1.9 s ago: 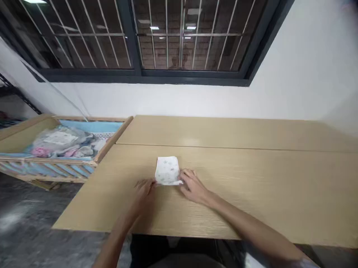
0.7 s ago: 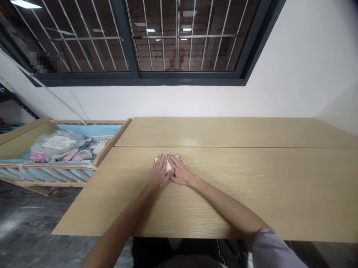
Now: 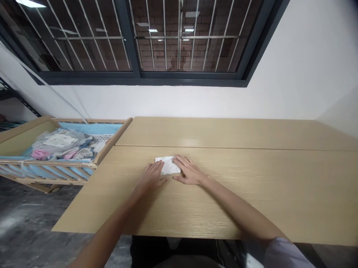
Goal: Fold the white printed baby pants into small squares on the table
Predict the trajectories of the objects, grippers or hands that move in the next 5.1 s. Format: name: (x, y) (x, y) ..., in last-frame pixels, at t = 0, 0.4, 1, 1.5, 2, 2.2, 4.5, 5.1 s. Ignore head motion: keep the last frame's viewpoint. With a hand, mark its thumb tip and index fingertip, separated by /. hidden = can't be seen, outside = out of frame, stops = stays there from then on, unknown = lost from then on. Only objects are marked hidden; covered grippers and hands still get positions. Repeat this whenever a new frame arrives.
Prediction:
white printed baby pants: (168, 165) (170, 159) (171, 171) (170, 169) (171, 171) (171, 171) (128, 264) outside
left hand: (167, 178)/(166, 164) (161, 163)/(164, 159) (166, 176)/(163, 172) (183, 197)/(176, 183) (183, 197)/(175, 182) (182, 197)/(174, 183) outside/(128, 267) unknown
right hand: (175, 179)/(172, 159) (176, 159)/(174, 151) (169, 161)/(170, 154) (166, 185)/(155, 175) (170, 170)/(162, 162) (170, 167)/(164, 158) unknown

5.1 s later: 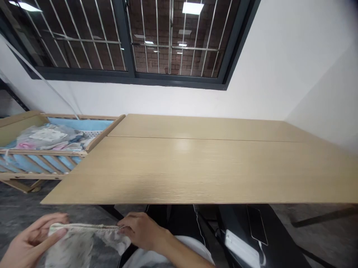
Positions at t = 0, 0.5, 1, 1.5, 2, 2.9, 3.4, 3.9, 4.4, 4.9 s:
white printed baby pants: (84, 244) (150, 174) (160, 163) (159, 165) (159, 166) (160, 163) (146, 166) (145, 170) (144, 167) (145, 163)
right hand: (117, 233)/(110, 233) (171, 148)/(170, 145) (175, 137)/(176, 136) (175, 139)/(174, 139) (175, 140)/(175, 138) (175, 139)/(175, 139) (153, 134)/(154, 133) (141, 141)/(143, 139) (142, 149)/(144, 150) (131, 187)/(123, 178)

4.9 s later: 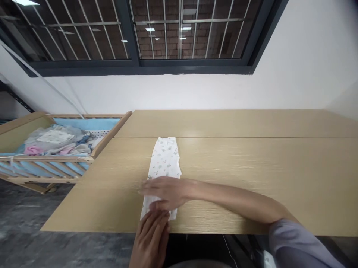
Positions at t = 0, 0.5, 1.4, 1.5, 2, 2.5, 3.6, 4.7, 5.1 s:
white printed baby pants: (163, 173) (162, 179) (165, 179) (167, 184) (168, 171) (167, 157) (168, 161) (168, 159) (167, 151)
left hand: (162, 229)/(171, 219) (164, 235)/(174, 220) (150, 234)/(156, 220) (147, 243)/(160, 233) (151, 181)/(154, 172) unknown
right hand: (149, 210)/(137, 195) (157, 168)/(150, 158) (180, 253)/(170, 219) (185, 241)/(175, 227) (181, 181)/(176, 178) (172, 141)/(173, 139) (163, 155)/(156, 148) (182, 171)/(179, 172) (180, 145)/(175, 142)

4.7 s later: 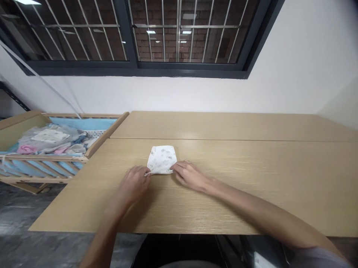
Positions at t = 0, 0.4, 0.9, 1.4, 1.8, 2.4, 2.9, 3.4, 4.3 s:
white printed baby pants: (162, 160) (161, 152) (163, 152) (163, 153) (164, 152) (163, 151) (171, 157) (172, 163) (170, 163)
left hand: (149, 174)/(151, 176) (149, 148)/(151, 148) (154, 145)/(153, 142) (166, 154)/(161, 145) (161, 155)/(153, 145) (156, 158)/(160, 151) (168, 160)/(162, 154) (176, 172)/(166, 161) (177, 177)/(171, 169)
right hand: (175, 172)/(173, 174) (174, 146)/(169, 144) (172, 144)/(170, 140) (162, 160)/(160, 147) (169, 151)/(174, 141) (169, 158)/(167, 147) (170, 145)/(171, 136) (165, 151)/(162, 143) (170, 154)/(164, 145)

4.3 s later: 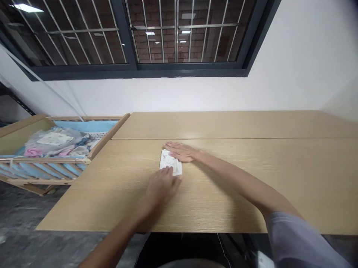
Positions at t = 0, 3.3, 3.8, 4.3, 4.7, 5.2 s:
white printed baby pants: (171, 162) (117, 261) (112, 264) (174, 190) (175, 173) (175, 172)
right hand: (170, 154)/(164, 146) (147, 249)/(138, 248) (168, 264)/(157, 255) (197, 141)/(195, 140) (192, 138)/(190, 136) unknown

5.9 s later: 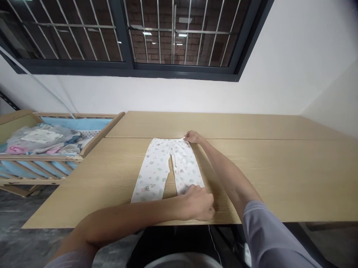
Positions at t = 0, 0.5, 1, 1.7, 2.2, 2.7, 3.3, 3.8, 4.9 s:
white printed baby pants: (169, 170) (165, 171) (155, 176) (153, 178) (151, 175) (152, 176) (153, 177) (152, 175) (158, 168)
left hand: (213, 210)/(206, 211) (193, 194)/(188, 211) (147, 200)/(143, 220) (133, 205)/(132, 222) (148, 220)/(142, 204) (158, 230)/(155, 206) (155, 228)/(155, 207) (146, 215)/(145, 202) (150, 157)/(151, 153)
right hand: (186, 141)/(186, 140) (176, 134)/(177, 129) (159, 137)/(159, 131) (152, 142)/(153, 137) (136, 176)/(131, 162) (144, 184)/(135, 172) (152, 149)/(148, 142) (150, 174)/(147, 171) (170, 158)/(168, 160)

